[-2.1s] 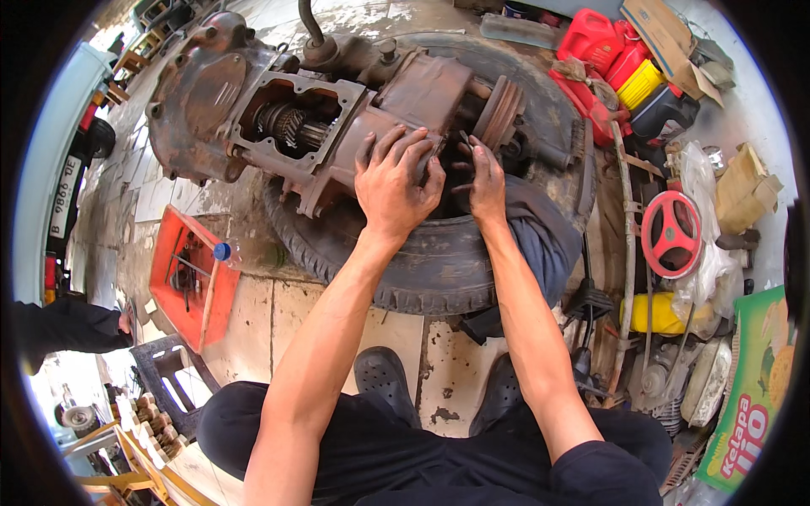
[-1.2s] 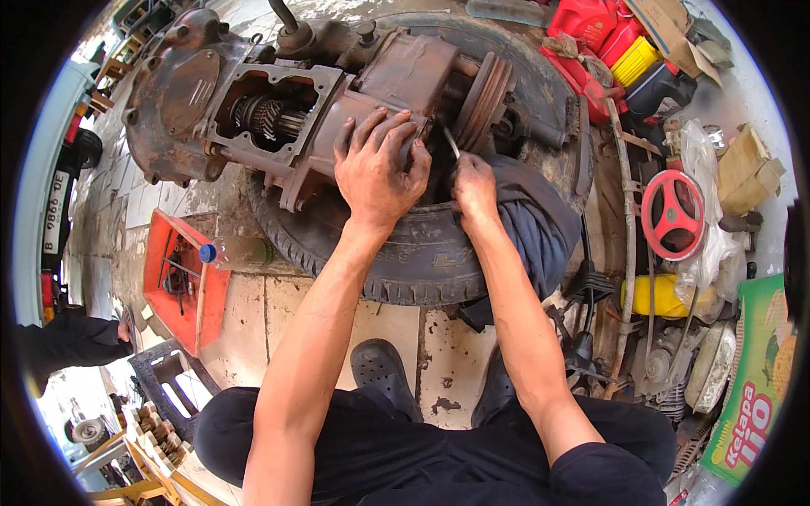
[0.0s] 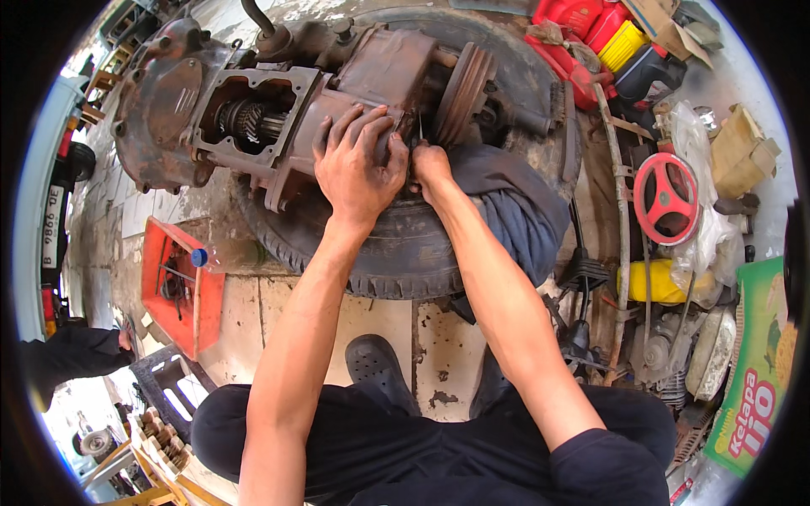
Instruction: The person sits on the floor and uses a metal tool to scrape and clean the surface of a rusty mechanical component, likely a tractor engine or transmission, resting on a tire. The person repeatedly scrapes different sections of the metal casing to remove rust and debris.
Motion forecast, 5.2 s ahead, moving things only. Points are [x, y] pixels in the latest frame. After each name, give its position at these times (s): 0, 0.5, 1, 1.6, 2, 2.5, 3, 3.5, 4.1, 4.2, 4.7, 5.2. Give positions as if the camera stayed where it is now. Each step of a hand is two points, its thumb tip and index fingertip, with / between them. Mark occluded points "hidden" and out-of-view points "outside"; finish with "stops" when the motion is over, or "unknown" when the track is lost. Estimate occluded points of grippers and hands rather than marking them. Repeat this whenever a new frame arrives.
thin metal scraping tool: [421, 134] [415, 129] [421, 133] [432, 132] [421, 133] [419, 132] [426, 130] [429, 134] [426, 119] [429, 130] [444, 131] [427, 132]
right hand: [424, 133]/[409, 154] [415, 134]/[400, 155] [414, 135]/[397, 154] [429, 130]/[422, 150] [409, 145]/[402, 157] [416, 130]/[405, 145] [419, 130]/[405, 148] [425, 121]/[409, 143] [423, 127]/[410, 145] [424, 135]/[414, 148] [443, 140]/[440, 128] [417, 134]/[428, 114]

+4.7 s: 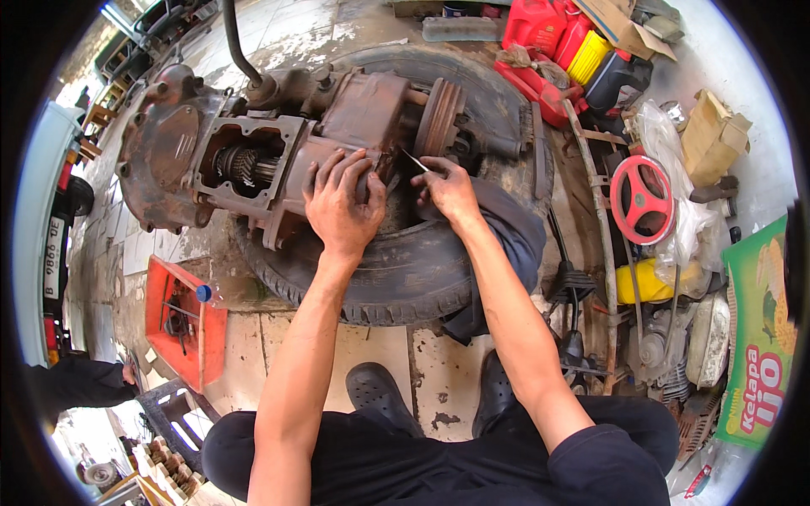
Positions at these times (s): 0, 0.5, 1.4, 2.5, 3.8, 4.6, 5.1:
right hand: [420, 173]/[417, 162] [396, 170]/[404, 150] [403, 165]/[407, 150] [407, 168]/[407, 157] [406, 170]/[405, 152] [395, 174]/[408, 157] [413, 168]/[411, 156]

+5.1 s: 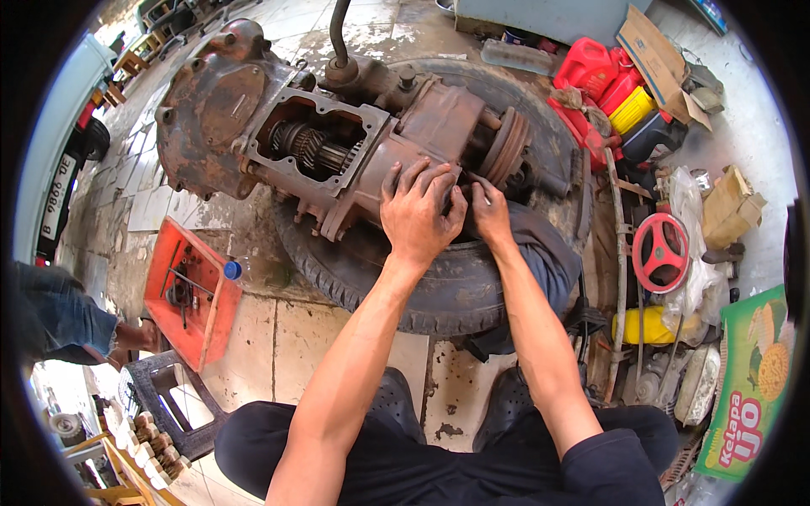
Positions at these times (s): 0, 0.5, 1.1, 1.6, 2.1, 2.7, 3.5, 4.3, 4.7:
thin metal scraping tool: [480, 187] [474, 177] [477, 194] [470, 188] [468, 182] [465, 178] [476, 190] [500, 166] [510, 146]
left hand: [452, 190]/[451, 179] [453, 190]/[452, 178] [449, 190]/[449, 179] [454, 190]/[454, 178] [452, 189]/[452, 177] [452, 189]/[452, 179] [449, 189]/[449, 179] [457, 185]/[453, 176] [459, 160]/[447, 145]
right hand: [473, 185]/[470, 174] [464, 185]/[467, 171] [473, 187]/[472, 174] [451, 197]/[459, 178] [454, 193]/[458, 176] [461, 191]/[463, 173] [470, 187]/[469, 172] [499, 168]/[498, 157] [504, 140]/[505, 139]

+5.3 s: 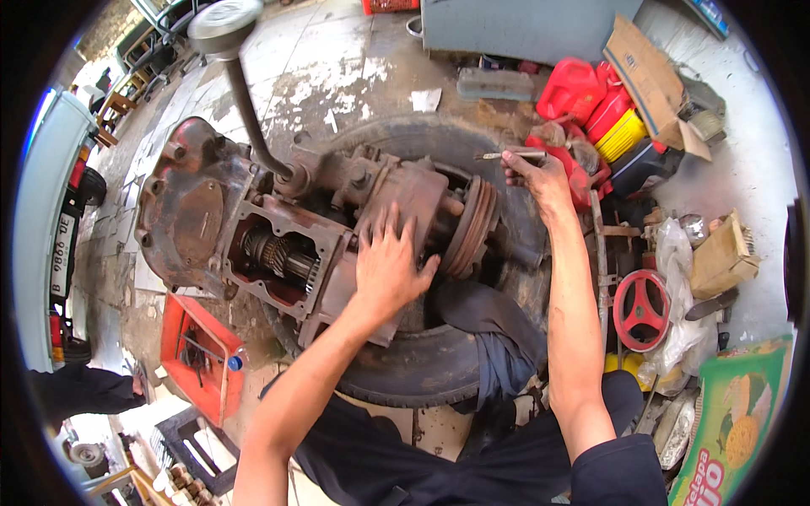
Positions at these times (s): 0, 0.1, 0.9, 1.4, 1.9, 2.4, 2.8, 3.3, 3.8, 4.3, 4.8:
thin metal scraping tool: [514, 154] [506, 166] [480, 181] [481, 177] [475, 175] [465, 170] [469, 180] [476, 169] stops
left hand: [434, 256]/[410, 211] [436, 229]/[409, 183] unknown
right hand: [506, 159]/[502, 159] [502, 163]/[499, 165] [469, 179]/[464, 183] [469, 176]/[468, 184] [469, 171]/[471, 178] [457, 177]/[463, 181] [469, 167]/[472, 175] [468, 158]/[472, 174] stops

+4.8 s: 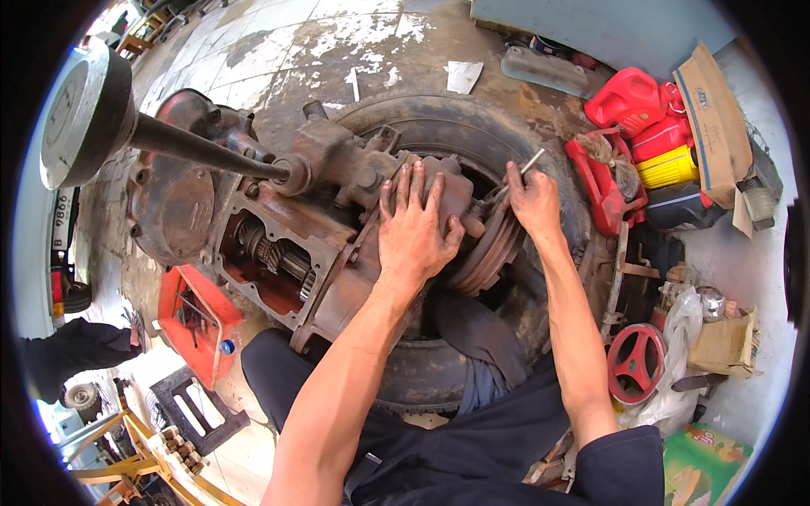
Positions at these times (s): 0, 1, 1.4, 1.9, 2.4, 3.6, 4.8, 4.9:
thin metal scraping tool: [514, 181] [515, 160] [500, 173] [509, 164] [504, 174] [509, 170] [512, 166] [528, 158]
left hand: [451, 220]/[437, 174] [448, 220]/[437, 174] [448, 220]/[436, 174] [448, 219]/[435, 174] [448, 219]/[435, 174] [416, 269]/[400, 228] [426, 263]/[406, 226] [428, 263]/[408, 226]
right hand: [506, 166]/[507, 185] [502, 153]/[497, 172] [489, 163]/[489, 183] [501, 150]/[499, 174] [498, 158]/[498, 175] [494, 164]/[491, 180] [512, 153]/[510, 163] [530, 148]/[524, 156]

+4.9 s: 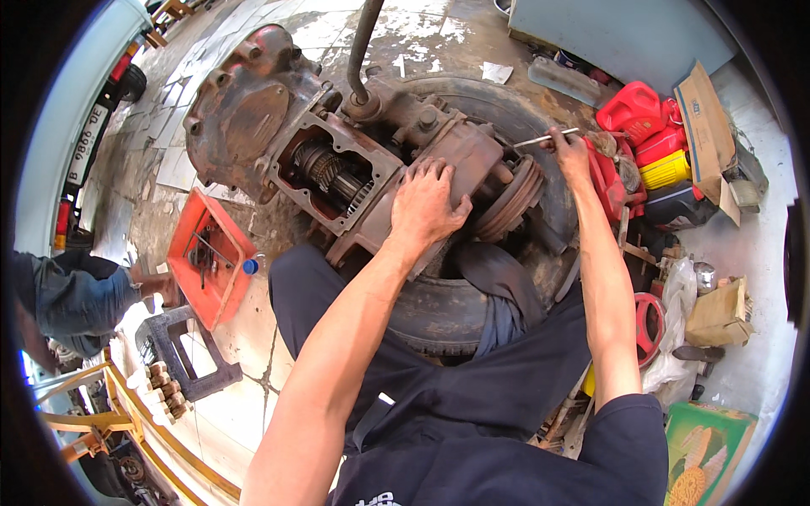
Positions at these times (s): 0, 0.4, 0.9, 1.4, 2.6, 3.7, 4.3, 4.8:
thin metal scraping tool: [545, 138] [552, 147] [510, 194] [509, 190] [509, 204] [517, 194] [488, 220] [548, 210]
right hand: [547, 129]/[542, 137] [554, 144]/[550, 146] [507, 190]/[507, 186] [502, 189]/[504, 187] [505, 200]/[503, 197] [514, 190]/[514, 189] [486, 216]/[487, 212] [552, 194]/[536, 200]

